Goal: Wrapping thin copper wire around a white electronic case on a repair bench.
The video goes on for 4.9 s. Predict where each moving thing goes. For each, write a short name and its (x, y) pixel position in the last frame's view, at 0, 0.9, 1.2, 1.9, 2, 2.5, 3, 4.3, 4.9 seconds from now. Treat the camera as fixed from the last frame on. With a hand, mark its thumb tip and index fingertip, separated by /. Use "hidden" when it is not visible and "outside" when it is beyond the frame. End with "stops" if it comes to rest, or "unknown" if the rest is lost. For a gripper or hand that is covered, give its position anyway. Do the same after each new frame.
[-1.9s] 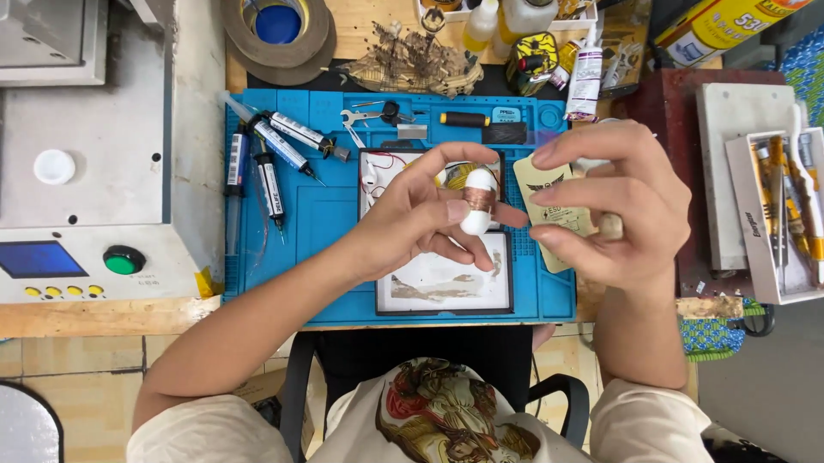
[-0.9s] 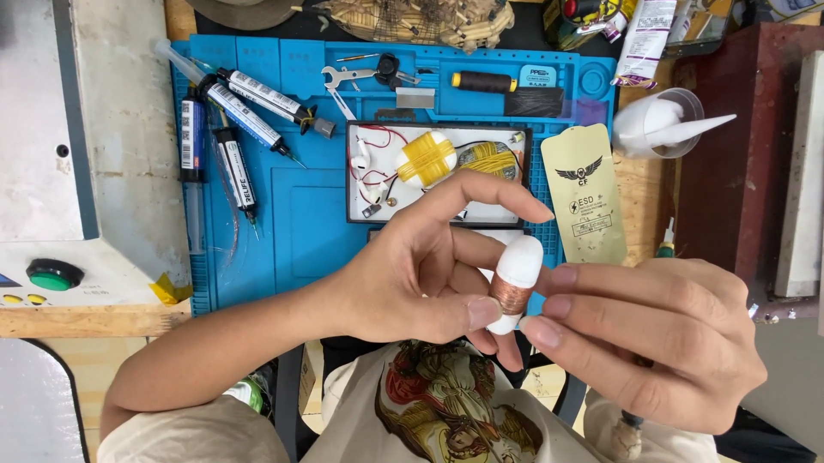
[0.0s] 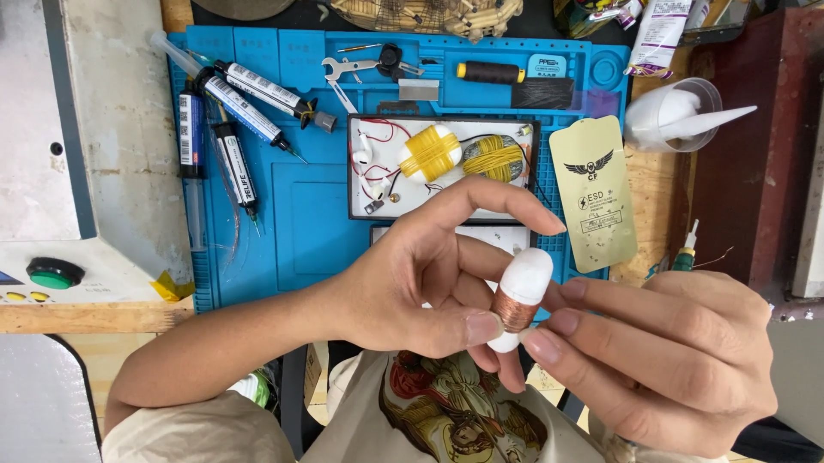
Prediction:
white earbud case wrapped in copper wire: (519, 301) (517, 295) (512, 288) (490, 200) (501, 219) (522, 265) (529, 298) (559, 313) (542, 281)
craft knife with orange and black handle: (654, 360) (653, 353) (661, 359) (594, 425) (539, 408) (546, 382) (567, 377) (635, 387) (650, 298)
left hand: (498, 328)/(547, 227) (500, 319)/(546, 223) (496, 316)/(539, 215) (481, 212)/(501, 134) (494, 232)/(514, 164) (520, 281)/(522, 233) (534, 322)/(529, 273) (550, 354)/(555, 279) (534, 322)/(536, 234)
right hand: (534, 332)/(536, 343) (547, 320)/(536, 329) (561, 338)/(571, 333) (557, 371)/(553, 367) (488, 366)/(511, 351) (477, 339)/(543, 318) (510, 317)/(557, 320) (624, 355)/(612, 329) (630, 268)/(619, 257)

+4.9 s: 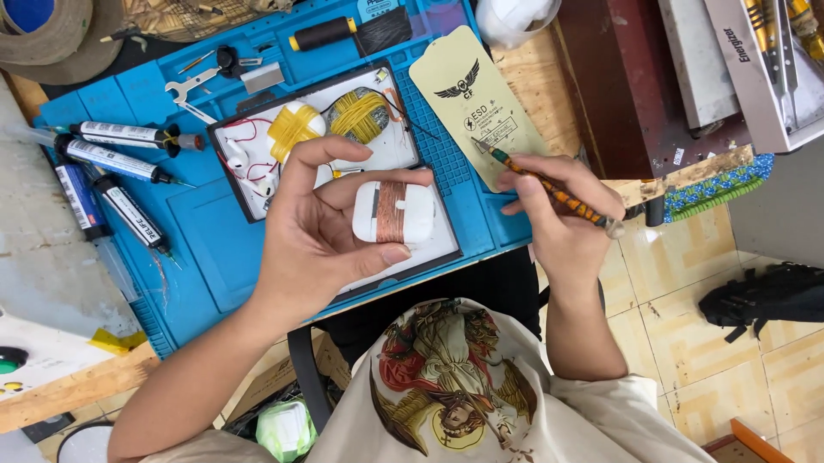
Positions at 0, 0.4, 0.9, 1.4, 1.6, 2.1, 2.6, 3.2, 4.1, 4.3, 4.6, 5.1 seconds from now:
white earbud case wrapped in copper wire: (393, 212) (394, 213) (397, 228) (409, 257) stops
craft knife with orange and black handle: (556, 192) (552, 179) (580, 192) (621, 354) (588, 369) (543, 368) (532, 363) (525, 358) (523, 359) (524, 360) (532, 362) (561, 367)
left hand: (401, 255)/(367, 168) (405, 259)/(382, 177) (400, 276)/(391, 193) (410, 311)/(416, 210) (406, 314)/(412, 213) (411, 311)/(418, 213) (411, 305)/(419, 214) (409, 300)/(419, 214) stops
right hand: (524, 170)/(513, 163) (514, 156)/(510, 147) (539, 168)/(549, 159) (627, 372)/(587, 328) (582, 386)/(553, 340) (521, 372)/(505, 333) (505, 369)/(493, 330) (500, 364)/(488, 330) (493, 361)/(484, 329) (497, 365)/(488, 329) (493, 352)/(497, 330) (568, 391)/(543, 336)

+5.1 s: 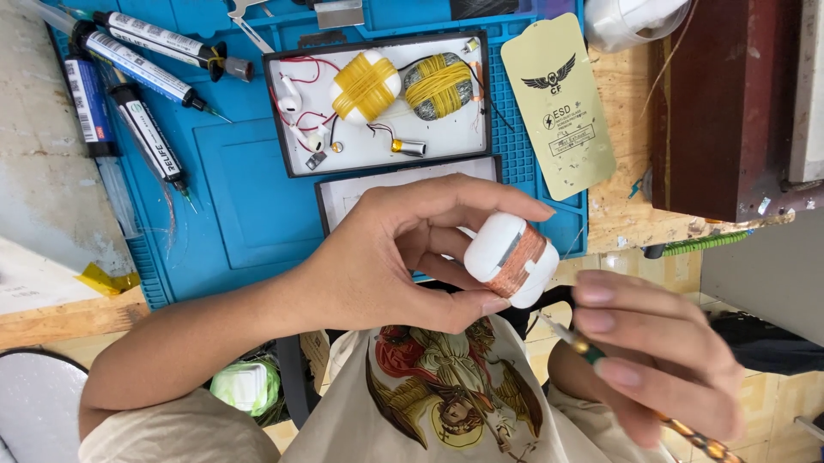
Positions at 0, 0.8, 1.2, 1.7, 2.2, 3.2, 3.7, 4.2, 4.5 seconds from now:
craft knife with orange and black handle: (650, 406) (693, 260) (687, 278) (688, 306) (681, 310) (663, 318) (646, 322) (643, 328) (645, 335)
left hand: (505, 303)/(542, 212) (509, 296)/(549, 204) (511, 296)/(551, 202) (514, 301)/(554, 205) (510, 300)/(551, 198) (507, 290)/(556, 191) (506, 291)/(563, 191) (509, 294)/(562, 192) (509, 289)/(561, 200)
right hand: (658, 433)/(630, 368) (553, 278)/(627, 280) (544, 285)/(626, 291) (544, 288)/(621, 311) (545, 283)/(615, 313) (541, 280)/(603, 314) (534, 277)/(597, 319) stops

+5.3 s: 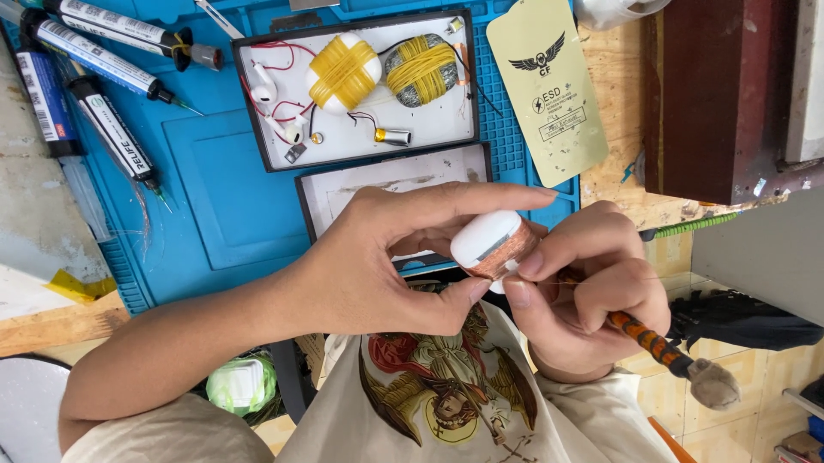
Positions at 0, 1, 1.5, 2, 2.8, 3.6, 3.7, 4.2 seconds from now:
white earbud case wrapped in copper wire: (493, 250) (497, 250) (478, 200) (452, 149) (467, 172) (489, 218) stops
craft knife with orange and black handle: (631, 327) (641, 321) (709, 265) (710, 222) (631, 167) (614, 350) (610, 353) (603, 354)
left hand: (483, 284)/(544, 196) (485, 277)/(545, 192) (469, 234)/(497, 125) (442, 182)/(454, 72) (458, 205)/(474, 100) (479, 250)/(511, 134) stops
right hand: (514, 276)/(582, 315) (527, 275)/(585, 311) (628, 224)/(645, 263) (726, 204)/(645, 173) (615, 139)/(583, 133) (563, 334)/(562, 298) (554, 332)/(553, 296) (539, 323)/(542, 288)

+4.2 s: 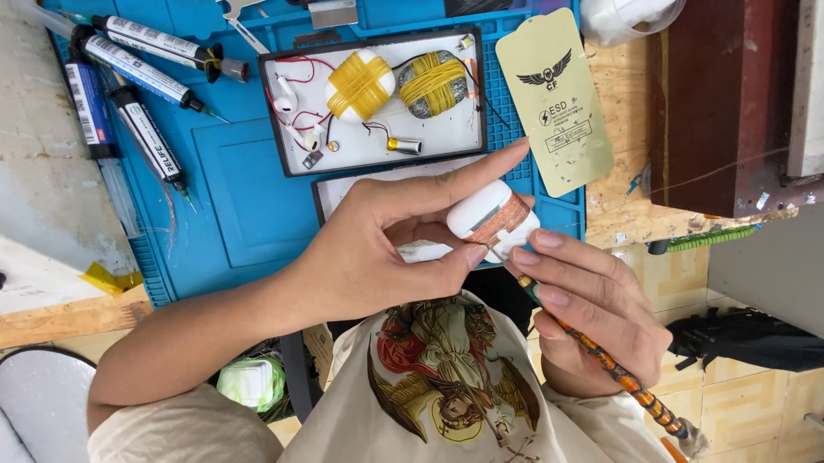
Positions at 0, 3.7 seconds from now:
white earbud case wrapped in copper wire: (493, 221) (461, 151)
craft knife with orange and black handle: (601, 356) outside
left hand: (484, 254)/(518, 146) (453, 183)/(479, 83)
right hand: (541, 325)/(544, 291) outside

